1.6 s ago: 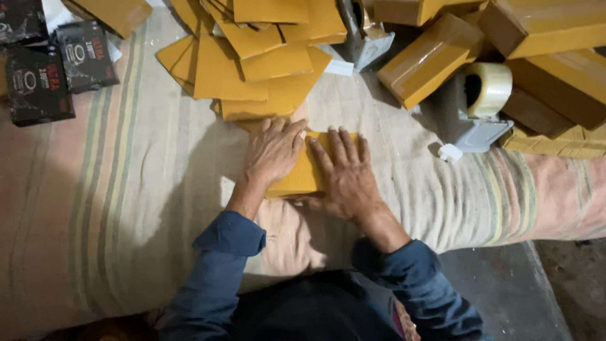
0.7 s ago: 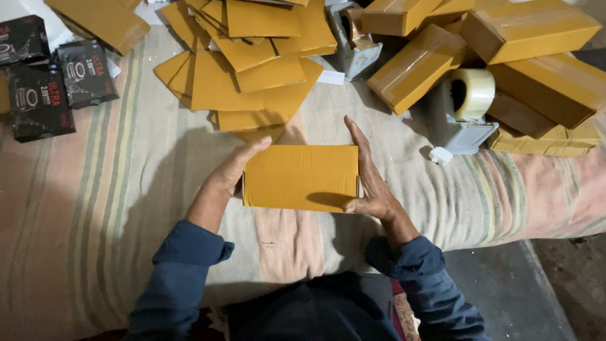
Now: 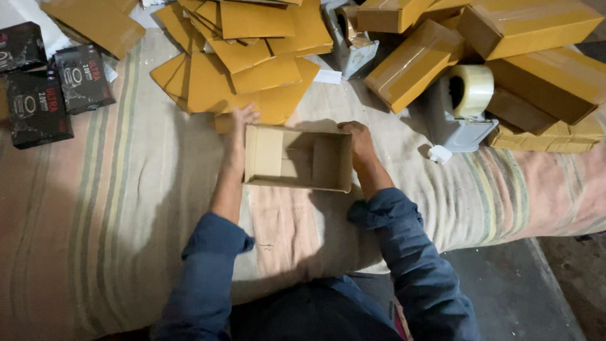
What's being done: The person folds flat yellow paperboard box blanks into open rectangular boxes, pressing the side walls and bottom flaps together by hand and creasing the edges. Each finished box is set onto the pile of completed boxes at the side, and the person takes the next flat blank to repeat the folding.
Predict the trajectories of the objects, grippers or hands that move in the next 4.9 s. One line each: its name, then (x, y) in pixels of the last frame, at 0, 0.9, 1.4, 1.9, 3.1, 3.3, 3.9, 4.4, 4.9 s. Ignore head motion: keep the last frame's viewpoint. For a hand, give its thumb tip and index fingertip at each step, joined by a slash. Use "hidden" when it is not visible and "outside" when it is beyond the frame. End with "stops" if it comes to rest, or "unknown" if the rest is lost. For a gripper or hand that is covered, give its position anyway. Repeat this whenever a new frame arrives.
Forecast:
yellow paperboard box: (298, 158) (305, 160) (298, 159) (302, 161) (304, 166) stops
left hand: (236, 89)/(268, 102) (264, 113)/(264, 118) (258, 133)/(258, 128) (280, 153)/(274, 132) (240, 157)/(243, 128) (255, 154)/(251, 131) (292, 140)/(288, 136) (305, 143)/(301, 138) (310, 147)/(302, 141)
right hand: (337, 117)/(332, 113) (350, 135)/(351, 123) (316, 177)/(317, 127) (335, 147)/(334, 143) (278, 158)/(291, 129) (324, 146)/(343, 123) (315, 151)/(322, 141) stops

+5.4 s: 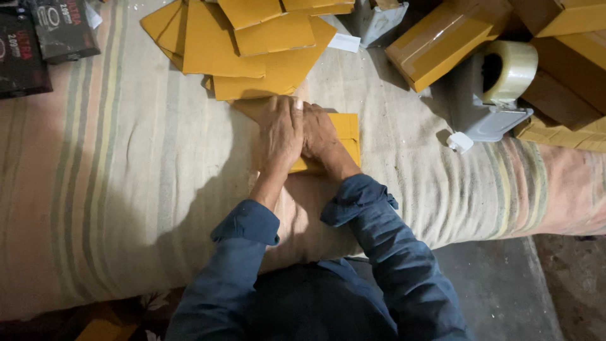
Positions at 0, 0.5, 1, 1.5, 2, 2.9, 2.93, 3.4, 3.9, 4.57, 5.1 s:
left hand: (301, 98)/(294, 95) (322, 116)/(311, 101) (295, 183)/(297, 124) (301, 177)/(307, 125) (306, 173)/(300, 126) (306, 121)/(298, 104) (305, 118)/(296, 104) (305, 105)/(293, 109) (305, 109)/(298, 101) (298, 178)/(297, 132) (280, 171)/(271, 128)
right hand: (284, 128)/(282, 110) (318, 144)/(335, 107) (295, 176)/(309, 117) (307, 177)/(318, 117) (313, 171)/(328, 117) (316, 129)/(324, 109) (318, 126)/(325, 111) (313, 115)/(321, 113) (318, 114)/(328, 113) (313, 176)/(323, 119) (271, 183)/(279, 122)

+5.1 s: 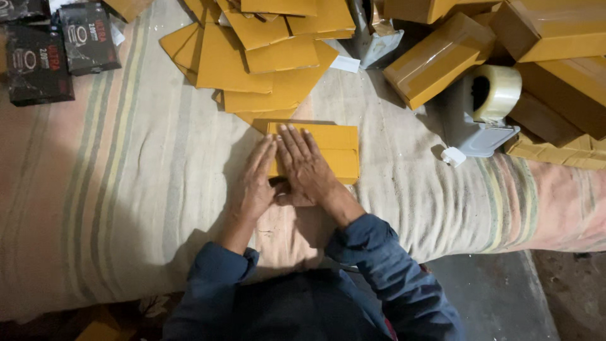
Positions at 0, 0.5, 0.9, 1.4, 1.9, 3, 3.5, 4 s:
yellow paperboard box: (313, 152) (314, 154) (312, 155) (312, 154) (311, 159) (303, 180) (312, 174) (298, 132)
flat yellow box blank: (230, 60) (230, 60) (230, 60) (230, 60) (230, 60) (230, 60) (233, 60) (239, 111)
left hand: (282, 182)/(275, 141) (284, 174)/(271, 144) (270, 165)/(262, 147) (306, 135)/(290, 119) (273, 151)/(265, 136) (244, 148)/(247, 135) (210, 66)/(216, 77) (252, 154)/(258, 160)
right hand: (273, 193)/(283, 136) (314, 150)/(340, 121) (282, 141)/(297, 114) (332, 137)/(337, 130) (336, 163)/(363, 136) (333, 188)/(354, 159) (347, 186)/(359, 160) (334, 170)/(336, 153)

